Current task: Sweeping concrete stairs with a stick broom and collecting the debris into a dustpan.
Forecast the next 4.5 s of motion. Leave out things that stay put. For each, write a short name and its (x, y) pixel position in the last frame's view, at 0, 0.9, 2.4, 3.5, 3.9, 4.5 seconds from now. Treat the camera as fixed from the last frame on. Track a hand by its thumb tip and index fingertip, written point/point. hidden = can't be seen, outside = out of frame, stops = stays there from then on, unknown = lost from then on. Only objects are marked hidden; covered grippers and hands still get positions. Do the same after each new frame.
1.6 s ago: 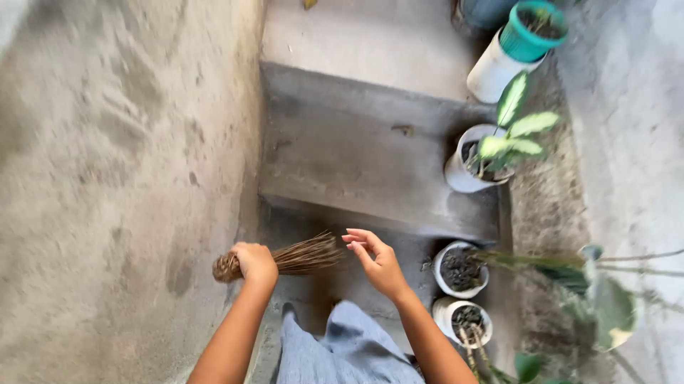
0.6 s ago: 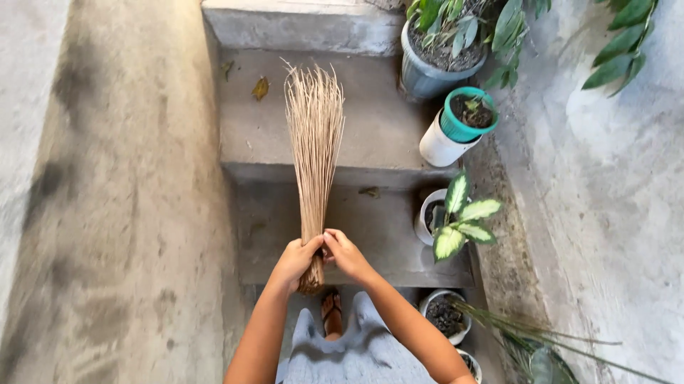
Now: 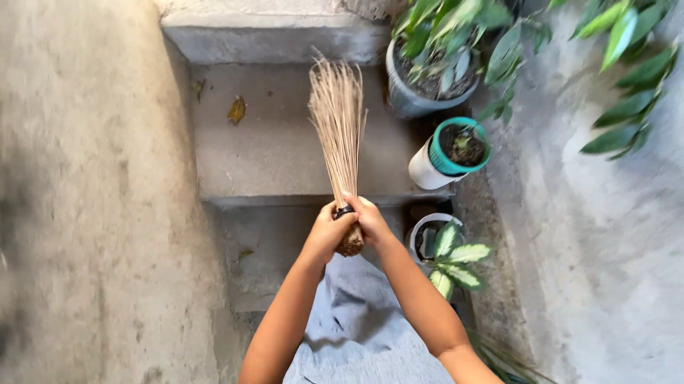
stick broom: (341, 158) (350, 26) (293, 2) (162, 36) (136, 5) outside
yellow dry leaf: (237, 109) (237, 109) (237, 109) (141, 16) hidden hidden
left hand: (362, 213)/(347, 201) (343, 44)/(350, 59) (276, 7)/(284, 21) (141, 53)/(164, 65) (127, 21)/(151, 34) (106, 10)/(128, 17)
right hand: (341, 195)/(340, 199) (394, 39)/(387, 47) outside outside outside outside

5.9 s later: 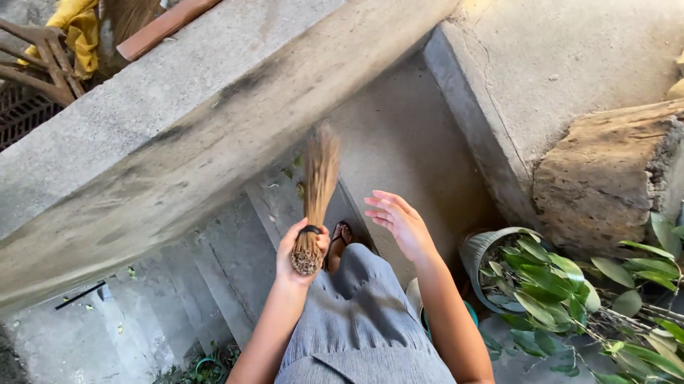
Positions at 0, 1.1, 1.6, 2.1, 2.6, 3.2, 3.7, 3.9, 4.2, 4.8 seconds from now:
stick broom: (316, 201) (291, 197) (335, 192) (384, 154) (435, 63) (447, 42) (426, 45) (444, 37) (413, 70) (390, 106)
left hand: (307, 220)/(317, 226) (293, 204)/(288, 211) (338, 206)/(335, 212) (379, 168)/(381, 176) (418, 70)/(422, 81) (433, 44)/(436, 53) (406, 44)/(410, 52) (420, 42)/(425, 51) (397, 73)/(400, 79) (371, 115)/(372, 120)
right hand: (384, 201)/(374, 192) (353, 196)/(344, 190) (342, 199)/(346, 194) (414, 204)/(406, 199) (457, 164)/(447, 161) (464, 119)/(454, 118) (464, 122)/(453, 122) (461, 118)/(450, 118) (454, 119)/(444, 119) (445, 135)/(434, 133)

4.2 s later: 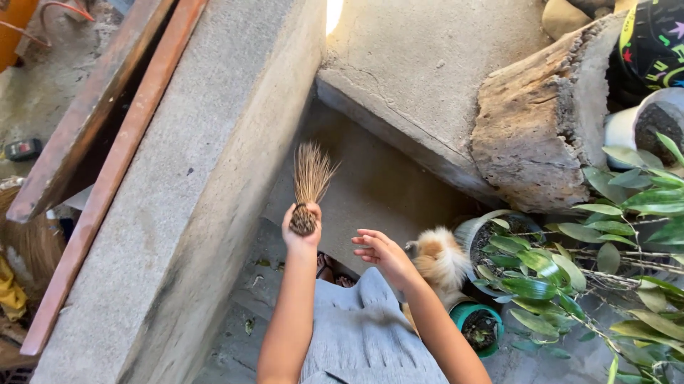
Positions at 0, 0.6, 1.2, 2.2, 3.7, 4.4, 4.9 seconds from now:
stick broom: (309, 190) (307, 231) (308, 344) (370, 211) (260, 371) outside outside
left hand: (295, 203)/(303, 203) (295, 250)/(300, 252) (305, 368)/(318, 362) (373, 229)/(361, 223) outside outside outside
right hand: (366, 237)/(359, 232) (365, 266)/(356, 259) (353, 325)/(343, 315) (460, 280)/(454, 268) (284, 375)/(275, 363) outside outside

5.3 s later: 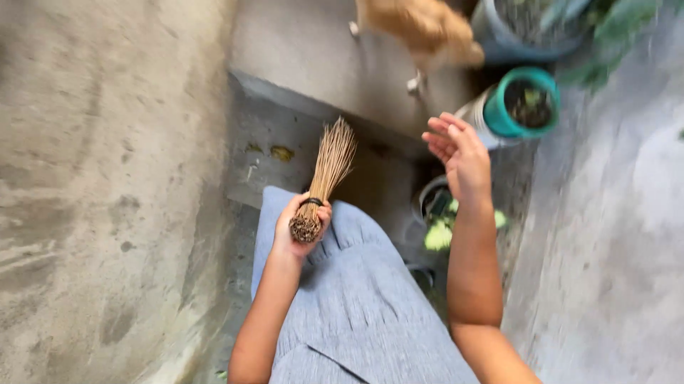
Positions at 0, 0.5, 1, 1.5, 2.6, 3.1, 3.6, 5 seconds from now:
stick broom: (323, 183) (399, 229) (336, 231) (303, 207) (189, 251) (219, 189) (218, 288) (231, 327)
left hand: (311, 194)/(320, 202) (391, 231)/(393, 238) (322, 248)/(324, 253) (300, 222)/(303, 224) (182, 268)/(192, 267) (216, 201)/(222, 198) (228, 305)/(235, 302) (236, 340)/(245, 340)
right hand: (452, 128)/(444, 117) (506, 260)/(503, 246) (432, 271)/(429, 257) (383, 270)/(381, 255) (295, 248)/(292, 237) (292, 228)/(287, 220) (266, 234)/(259, 227) (263, 252)/(254, 248)

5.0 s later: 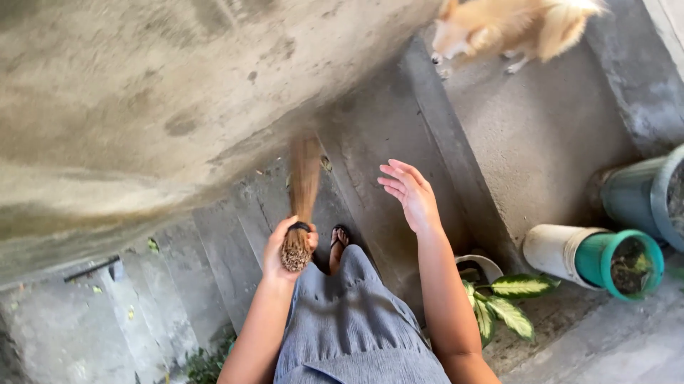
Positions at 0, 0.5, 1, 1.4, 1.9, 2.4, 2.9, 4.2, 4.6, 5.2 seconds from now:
stick broom: (302, 203) (420, 135) (323, 143) (290, 178) (363, 131) (370, 107) (387, 105) (182, 265) (130, 269) (152, 211)
left hand: (299, 216)/(301, 223) (402, 135)/(405, 143) (316, 157)/(315, 164) (281, 197)/(287, 201) (352, 144)/(359, 150) (358, 117)/(362, 121) (373, 113)/(378, 117) (164, 288)/(182, 285) (115, 290)/(131, 287) (136, 218)/(150, 222)
right hand: (399, 170)/(391, 161) (481, 183)/(475, 171) (446, 154)/(439, 144) (372, 149)/(364, 139) (411, 155)/(404, 144) (462, 142)/(456, 131) (436, 132)/(429, 121) (200, 202)/(194, 192) (133, 229)/(131, 222) (138, 167)/(140, 158)

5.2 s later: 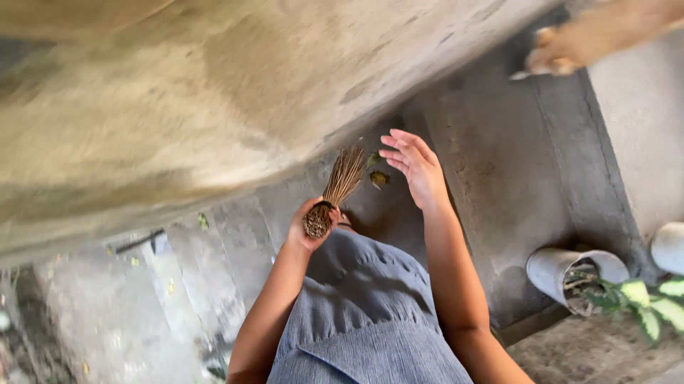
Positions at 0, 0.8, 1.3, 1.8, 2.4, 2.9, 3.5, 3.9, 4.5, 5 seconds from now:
stick broom: (335, 192) (313, 214) (321, 218) (343, 195) (356, 192) (332, 205) (296, 221) (283, 199) (298, 209) (344, 174)
yellow dry leaf: (378, 178) (378, 178) (378, 178) (378, 178) (378, 178) (312, 267) (299, 248) stops
left hand: (320, 199)/(330, 204) (296, 219)/(301, 225) (304, 229)/(308, 219) (328, 201)/(332, 193) (346, 193)/(343, 189) (307, 205)/(322, 190) (287, 220)/(281, 219) (274, 203)/(275, 198) (287, 209)/(285, 210) (339, 173)/(334, 177)
right hand: (401, 142)/(393, 132) (378, 240)/(378, 229) (389, 272)/(391, 261) (387, 281)/(393, 271) (333, 313)/(341, 306) (323, 315)/(332, 306) (332, 295)/(339, 286) (331, 276)/(337, 265) (331, 282)/(337, 272) (333, 273)/(340, 264)

